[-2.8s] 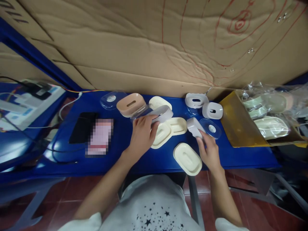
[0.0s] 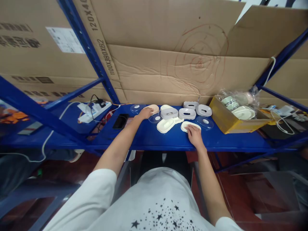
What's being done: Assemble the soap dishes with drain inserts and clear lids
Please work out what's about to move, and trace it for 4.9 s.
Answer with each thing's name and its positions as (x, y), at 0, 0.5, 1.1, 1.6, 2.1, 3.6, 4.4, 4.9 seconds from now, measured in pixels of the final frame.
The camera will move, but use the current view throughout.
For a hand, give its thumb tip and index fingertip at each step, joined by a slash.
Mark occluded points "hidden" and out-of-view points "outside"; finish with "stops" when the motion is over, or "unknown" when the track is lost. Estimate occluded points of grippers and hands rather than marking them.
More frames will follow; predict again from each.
peach drain insert: (153, 109) (153, 108) (154, 108) (151, 107) (148, 106) stops
right hand: (188, 129)/(184, 128) (188, 129)/(184, 128) (187, 129)/(183, 128) (186, 131)/(183, 128) (187, 131)/(184, 129) (188, 130)/(190, 131) (186, 132)/(187, 131) (179, 134)/(177, 130)

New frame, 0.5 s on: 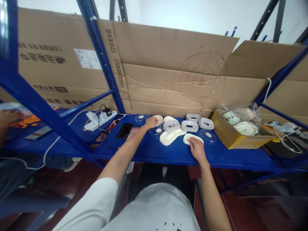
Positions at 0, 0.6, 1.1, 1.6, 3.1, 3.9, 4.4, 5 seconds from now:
peach drain insert: (157, 119) (157, 118) (154, 118) (152, 117) stops
right hand: (191, 142)/(187, 140) (190, 142)/(186, 140) (189, 143)/(185, 141) (190, 144)/(187, 142) (191, 143)/(192, 144) (189, 145)/(189, 143) (182, 147)/(179, 142) (181, 151)/(177, 144)

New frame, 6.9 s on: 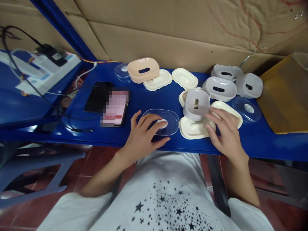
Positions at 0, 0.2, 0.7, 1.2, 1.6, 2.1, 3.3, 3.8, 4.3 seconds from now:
gray drain insert: (196, 104) (196, 104) (202, 120) (190, 125) (182, 130) (182, 131) (164, 135) (167, 129) (173, 133)
cream soap dish base: (195, 127) (193, 129) (192, 133) (180, 137) (181, 133) (182, 132) (164, 136) (166, 130) hidden
clear lid with sticker: (160, 122) (160, 122) (153, 109) (153, 109) (153, 109) (153, 109) (179, 110) (188, 116) (173, 131)
left hand: (168, 136)/(165, 126) (166, 133)/(168, 119) (182, 153)/(188, 146) (173, 144)/(176, 135) (173, 144)/(177, 125) (173, 145)/(177, 133) (154, 148)/(156, 139) (158, 144)/(158, 122) (162, 148)/(166, 134)
right hand: (206, 127)/(203, 115) (200, 122)/(195, 111) (198, 132)/(197, 121) (202, 138)/(196, 134) (192, 146)/(186, 140) (191, 149)/(184, 145) (184, 126)/(178, 110) (191, 132)/(187, 112) (183, 146)/(174, 130)

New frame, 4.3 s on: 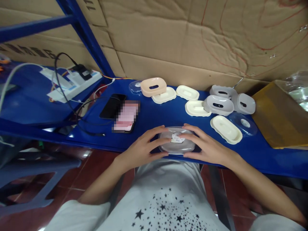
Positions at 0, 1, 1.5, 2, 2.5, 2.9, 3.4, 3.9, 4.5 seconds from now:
gray drain insert: (177, 141) (177, 143) (174, 141) (155, 112) stops
gray drain insert: (218, 105) (218, 105) (218, 105) (218, 105) (218, 105) (218, 105) (213, 115) (180, 143) (178, 141)
cream soap dish base: (197, 108) (197, 108) (197, 108) (197, 108) (197, 108) (197, 108) (197, 108) (197, 108) (188, 120)
cream soap dish base: (226, 130) (226, 130) (226, 130) (226, 130) (222, 125) (201, 138) (181, 144) (180, 143) (178, 140)
clear lid with sticker: (177, 139) (177, 141) (175, 139) (156, 110) stops
left hand: (166, 154)/(171, 141) (168, 157)/(168, 145) (167, 153)/(169, 139) (164, 147)/(170, 132) (165, 146)/(171, 133) (166, 149)/(174, 137) (168, 154)/(174, 139) (168, 156)/(174, 145) (167, 151)/(172, 135)
right hand: (185, 154)/(178, 138) (187, 158)/(182, 145) (187, 154)/(179, 143) (175, 118)/(170, 103) (210, 132)/(208, 121) (202, 150)/(195, 138) (217, 126)/(212, 123) (190, 157)/(180, 153) (202, 134)/(198, 130)

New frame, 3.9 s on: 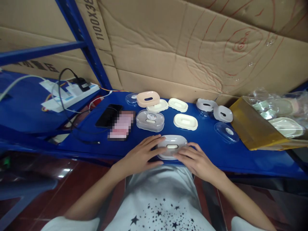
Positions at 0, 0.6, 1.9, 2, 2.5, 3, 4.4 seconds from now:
cream soap dish base: (186, 122) (179, 127) (187, 126) stops
clear lid with sticker: (227, 132) (227, 132) (180, 142) (174, 144) (171, 145) stops
left hand: (161, 161)/(167, 150) (160, 156)/(165, 140) (161, 159)/(166, 141) (161, 158)/(166, 142) (160, 159)/(166, 144) (160, 159)/(165, 142) (159, 158)/(167, 145)
right hand: (181, 160)/(172, 157) (190, 138)/(188, 136) (189, 156)/(186, 141) (180, 157)/(177, 142) (176, 159)/(170, 144) (176, 158)/(170, 145) (178, 160)/(172, 142)

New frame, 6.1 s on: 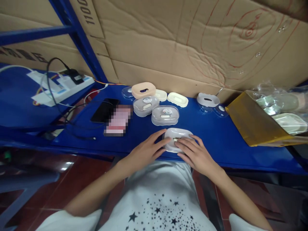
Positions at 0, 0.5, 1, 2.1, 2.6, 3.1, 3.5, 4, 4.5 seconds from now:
gray drain insert: (178, 139) (174, 141) (174, 142) (169, 142) (160, 136) (157, 126) (155, 124) stops
cream soap dish base: (178, 99) (178, 99) (178, 99) (178, 99) (178, 99) (192, 113) (184, 138) (179, 148) (179, 145)
clear lid with sticker: (220, 110) (220, 110) (215, 127) (171, 141) (161, 134) (158, 124) (156, 122) stops
clear lid with sticker: (205, 108) (205, 108) (205, 108) (205, 108) (205, 108) (205, 108) (205, 108) (209, 121) (181, 144)
left hand: (164, 149)/(172, 139) (166, 152)/(168, 145) (166, 152)/(169, 142) (165, 153)/(167, 134) (153, 146)/(154, 131) (150, 135)/(150, 121) (174, 161)/(181, 147) (171, 154)/(175, 147) (172, 153)/(174, 136)
right hand: (180, 153)/(173, 144) (210, 116)/(207, 106) (213, 131)/(219, 127) (175, 155)/(168, 139) (187, 121)/(182, 110) (197, 125)/(196, 122) (201, 124)/(199, 116) (205, 128)/(208, 120) (185, 160)/(180, 141)

